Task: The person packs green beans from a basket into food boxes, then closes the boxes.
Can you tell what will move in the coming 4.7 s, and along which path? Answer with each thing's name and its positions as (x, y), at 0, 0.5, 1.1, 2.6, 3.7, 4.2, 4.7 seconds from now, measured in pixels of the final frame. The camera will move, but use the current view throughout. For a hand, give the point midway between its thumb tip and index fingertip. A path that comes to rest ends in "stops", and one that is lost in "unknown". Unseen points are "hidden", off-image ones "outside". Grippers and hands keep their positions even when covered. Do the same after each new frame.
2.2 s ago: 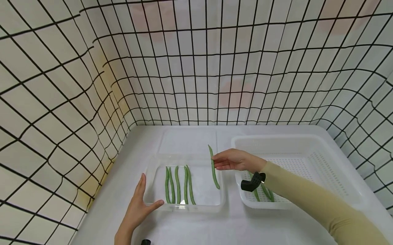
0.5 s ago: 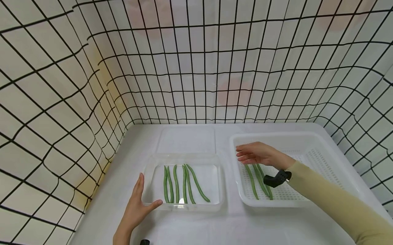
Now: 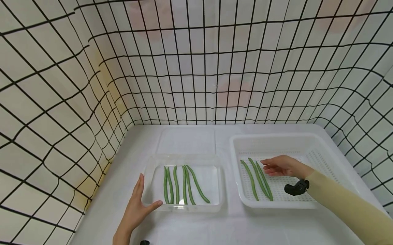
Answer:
green bean: (265, 180) (265, 180) (264, 179) (259, 168) (200, 172) (193, 180) (193, 186)
right hand: (264, 163) (270, 174) (264, 176) (260, 162) (203, 165) (195, 174) (200, 171)

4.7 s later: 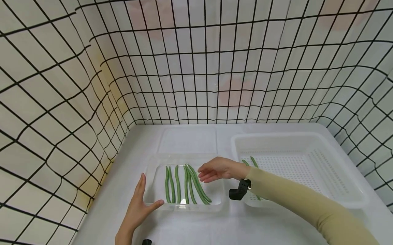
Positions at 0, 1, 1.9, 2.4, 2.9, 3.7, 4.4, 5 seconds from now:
green bean: (254, 163) (254, 163) (259, 177) (258, 175) (253, 167) (216, 164) (193, 177) (195, 184)
right hand: (202, 171) (259, 164) (261, 176) (260, 175) (254, 165) (218, 163) (198, 175) (212, 160)

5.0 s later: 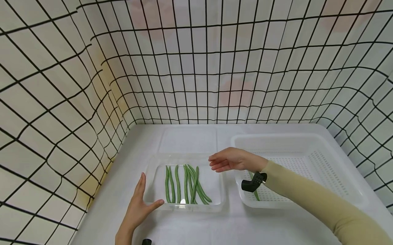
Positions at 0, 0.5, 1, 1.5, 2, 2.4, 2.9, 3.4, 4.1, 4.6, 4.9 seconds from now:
green bean: (253, 178) (253, 178) (253, 178) (253, 178) (253, 178) (256, 179) (253, 177) (249, 169) (224, 169) (202, 177) (203, 183)
right hand: (212, 160) (242, 153) (253, 164) (256, 169) (252, 173) (251, 175) (251, 172) (247, 162) (223, 162) (204, 170) (207, 175)

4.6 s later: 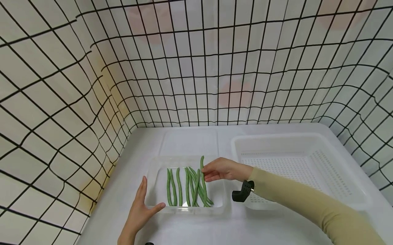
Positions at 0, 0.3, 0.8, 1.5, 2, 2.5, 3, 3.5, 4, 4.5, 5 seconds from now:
green bean: (203, 179) (204, 185) (205, 188) stops
translucent plastic box lid: (190, 143) (190, 143) (190, 143) (190, 143) (190, 143) (190, 143) (190, 143) (188, 142) (188, 141) (187, 134) (182, 140)
right hand: (204, 171) (208, 177) (209, 167) (213, 136) (207, 133) (207, 140) (206, 138) (207, 136) (205, 143) (206, 131) (206, 144)

